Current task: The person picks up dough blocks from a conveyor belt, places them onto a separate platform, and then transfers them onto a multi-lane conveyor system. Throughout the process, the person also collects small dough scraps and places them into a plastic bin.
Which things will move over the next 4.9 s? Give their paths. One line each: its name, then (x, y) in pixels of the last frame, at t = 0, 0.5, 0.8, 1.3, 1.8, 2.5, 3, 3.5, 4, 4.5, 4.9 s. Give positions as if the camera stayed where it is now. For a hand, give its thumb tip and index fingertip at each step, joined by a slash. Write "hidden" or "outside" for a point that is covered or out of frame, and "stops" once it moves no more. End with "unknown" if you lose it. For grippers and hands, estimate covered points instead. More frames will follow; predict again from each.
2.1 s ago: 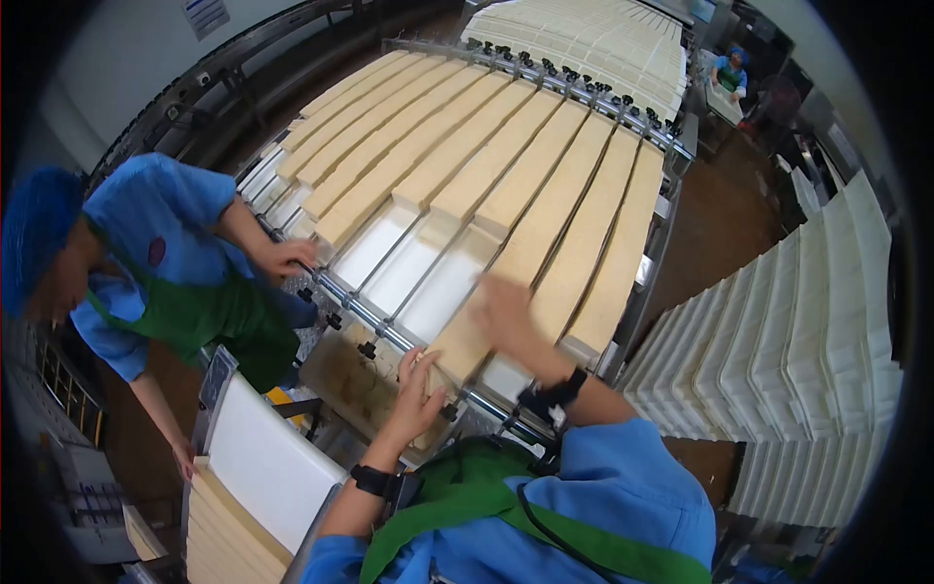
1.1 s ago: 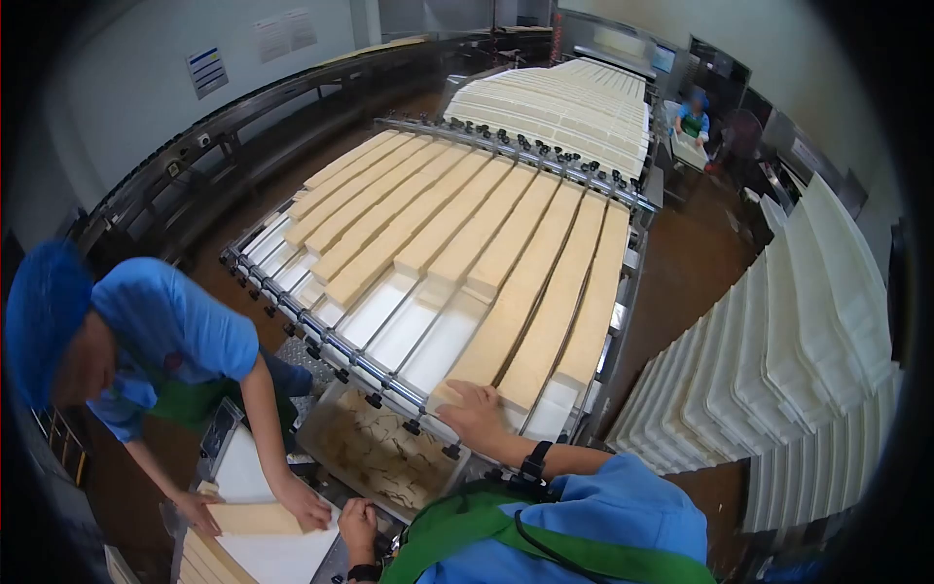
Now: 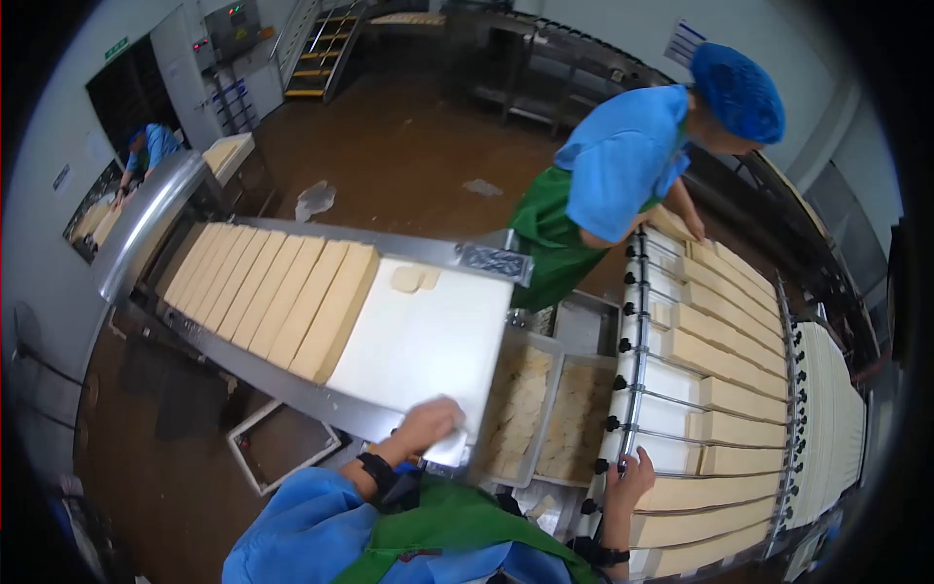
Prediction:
long pale dough block: (337, 312) (336, 304) (338, 305) (389, 323) (550, 397) (644, 449) (670, 453) (687, 459) (673, 456) (695, 460) (695, 460)
long pale dough block: hidden hidden hidden hidden hidden hidden hidden (349, 308) (349, 308) (349, 308) (330, 305)
left hand: (451, 420)/(458, 417) (331, 365)/(298, 346) (340, 372)/(305, 350) (358, 377)/(334, 344) (470, 412)/(478, 370) (614, 458)/(641, 428) (634, 464)/(656, 445) (623, 442)/(639, 420) (475, 402)/(481, 380) (386, 379)/(385, 363) (324, 368)/(292, 355)
right hand: (612, 468)/(619, 463) (432, 344)/(446, 321) (352, 274)/(367, 254) (413, 286)/(452, 275) (604, 384)/(638, 399) (697, 452)/(700, 459) (663, 444)/(675, 436) (640, 444)/(657, 430) (629, 439)/(640, 427) (637, 432)/(668, 431) (602, 410)/(632, 399)

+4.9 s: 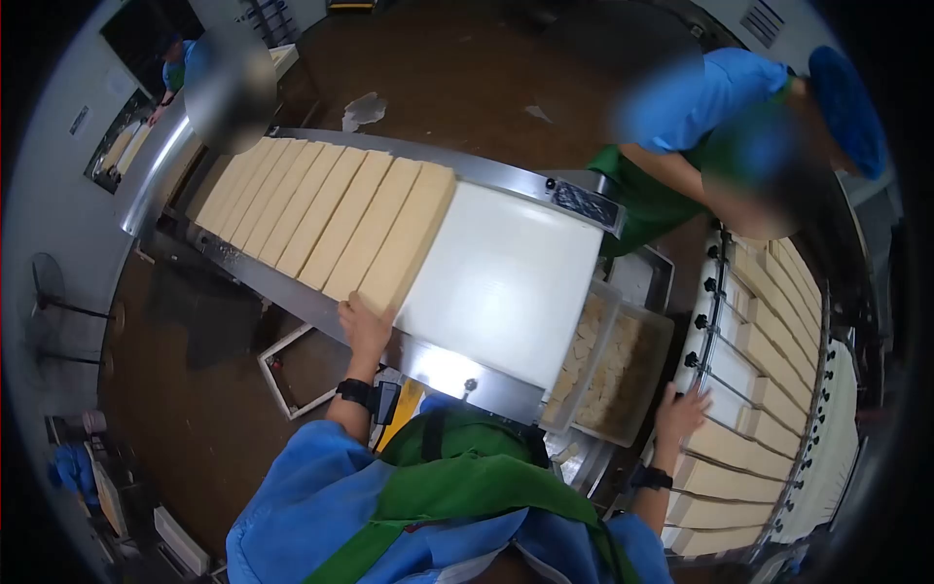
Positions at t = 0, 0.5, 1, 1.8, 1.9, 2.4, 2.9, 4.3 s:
long pale dough block: (409, 238) (409, 230) (448, 244) (729, 373) (734, 366) (743, 377) (741, 372) (747, 376)
long pale dough block: (374, 229) (374, 229) (374, 229) (374, 229) (374, 229) (374, 229) (374, 229) (431, 249)
left hand: (392, 308)/(355, 292) (405, 309)/(369, 290) (419, 315)/(393, 282) (683, 376)/(707, 336) (697, 367)/(721, 334) (722, 361)/(735, 339) (719, 358)/(734, 337) (459, 327)/(425, 301)
right hand: (673, 386)/(700, 381) (444, 211)/(465, 188) (478, 206)/(510, 196) (759, 369)/(764, 387) (762, 369)/(763, 382) (759, 381)/(767, 390) (765, 375)/(772, 385) (653, 353)/(673, 335)

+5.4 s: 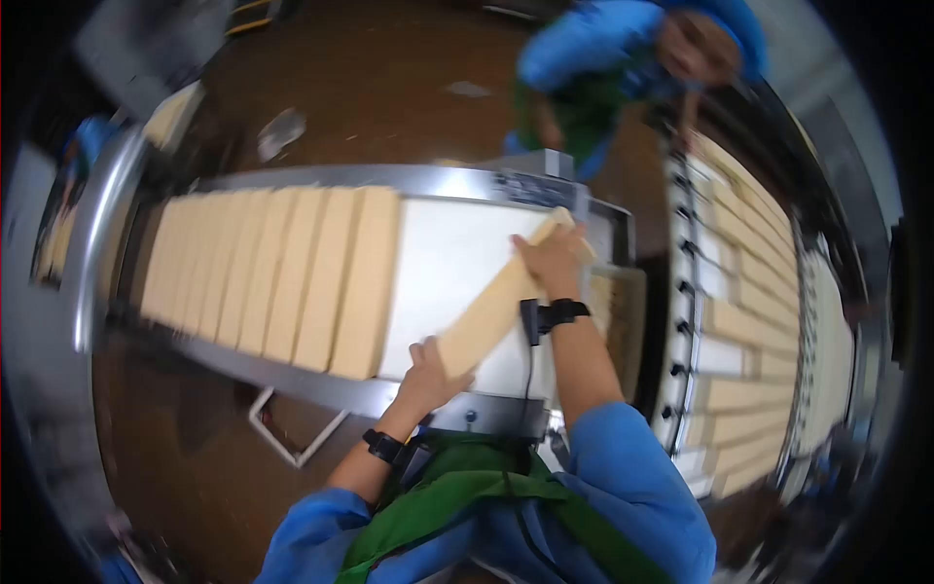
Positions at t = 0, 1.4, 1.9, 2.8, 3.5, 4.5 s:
long pale dough block: (499, 298) (736, 362) (730, 363) (742, 363) stops
long pale dough block: hidden hidden hidden (382, 292) (375, 291) (704, 439)
left hand: (469, 380)/(437, 347) (707, 364)/(720, 334) (681, 372)/(694, 350) (387, 367)/(340, 358) (397, 365)/(352, 350) (650, 441)/(686, 432)
right hand: (519, 240)/(562, 227) (754, 357)/(754, 362) (738, 353)/(749, 356) (475, 353)/(473, 333) (368, 222)/(391, 193) (731, 442)/(732, 457)

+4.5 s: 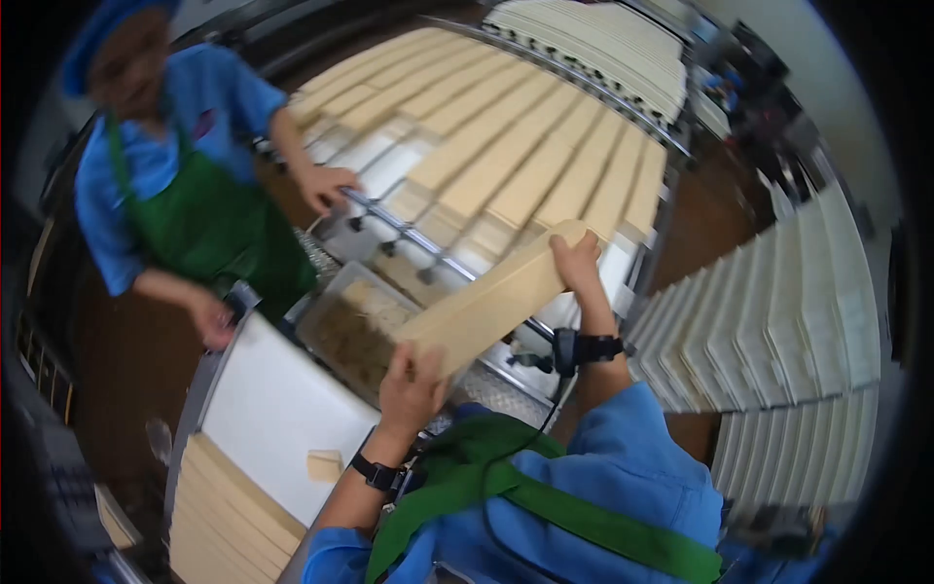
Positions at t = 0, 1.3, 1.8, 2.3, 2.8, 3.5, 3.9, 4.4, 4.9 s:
long pale dough block: (492, 302) (644, 269) stops
long pale dough block: hidden hidden (230, 501) (233, 502) (226, 501) (262, 422) (422, 338) (574, 288) (601, 265)
left hand: (440, 377)/(436, 346) (456, 339)/(449, 331) (339, 436)/(334, 429) (293, 517)/(278, 539) (293, 511)/(272, 532) (316, 475)/(286, 475) (389, 409)/(357, 372) (538, 365)/(549, 324) (544, 341)/(551, 302)
right hand: (552, 240)/(584, 235) (567, 259)/(580, 237) (428, 345)/(417, 339) (294, 434)/(289, 427) (212, 462)/(197, 438) (254, 369)/(263, 321) (476, 257)/(515, 242) (575, 242)/(595, 229) (558, 338)/(556, 299)

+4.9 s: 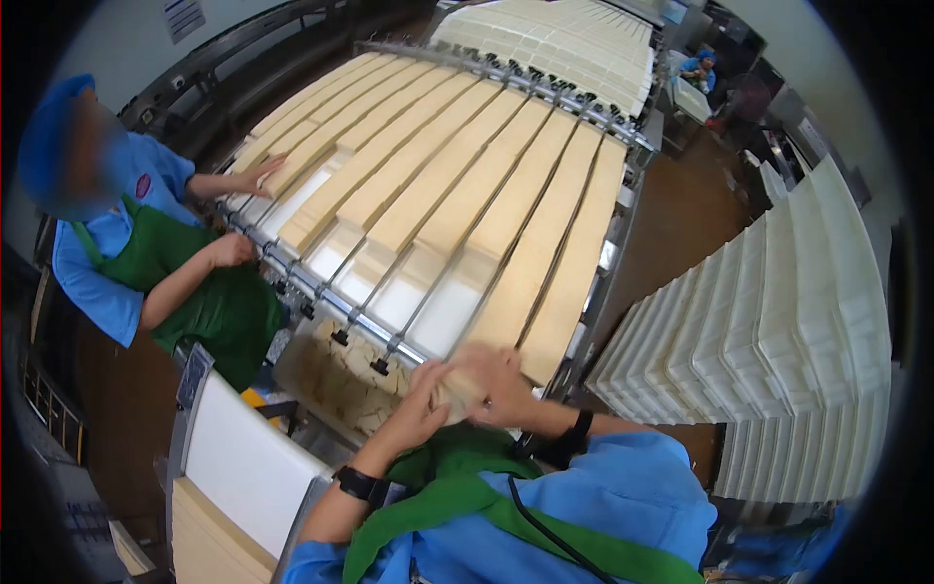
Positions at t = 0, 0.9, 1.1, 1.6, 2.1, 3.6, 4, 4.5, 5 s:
left hand: (447, 409)/(452, 368) (343, 457)/(345, 444) stops
right hand: (465, 404)/(459, 362) (463, 406)/(458, 403) (466, 405)/(459, 401) (470, 402)/(459, 397) (470, 400)/(461, 394) (457, 394)/(442, 386) (459, 382)/(458, 373) (457, 372)/(449, 341) (407, 391)/(395, 347)

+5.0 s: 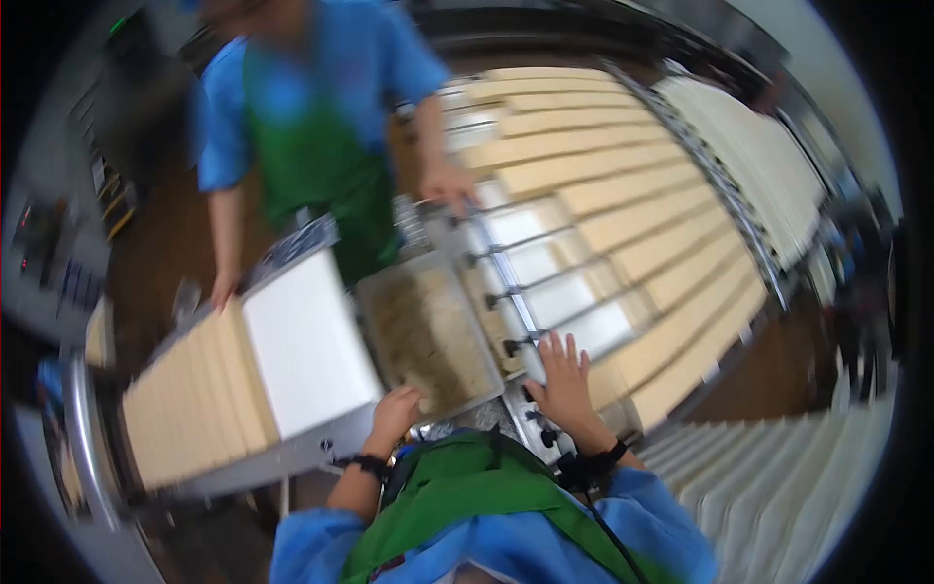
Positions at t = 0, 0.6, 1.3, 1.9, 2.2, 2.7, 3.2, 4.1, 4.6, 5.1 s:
long pale dough block: hidden (215, 398) (222, 390) (222, 384) (238, 372) (376, 325) (569, 347) (629, 326) stops
square dough scrap: hidden hidden hidden hidden hidden hidden (504, 383) (486, 347) hidden hidden
square dough scrap: hidden hidden (321, 412) (321, 412) (321, 412) (321, 412) (321, 412) (321, 412) (321, 412) (342, 387)
left hand: (415, 405)/(425, 397) (391, 414)/(395, 407) (258, 432)/(240, 437) (269, 428)/(247, 435) (269, 423)/(242, 421) (338, 379)/(314, 345) (513, 406)/(523, 364) (481, 362)/(486, 327) (331, 399)/(297, 391) (363, 399)/(344, 383)
right hand: (528, 384)/(544, 341) (497, 370)/(500, 341) (273, 406)/(272, 401) (210, 344)/(213, 317) (240, 325)/(257, 291) (427, 283)/(468, 271) (629, 301)/(634, 308) (554, 362)/(549, 349) (543, 355)/(550, 334) (542, 352)/(555, 331)

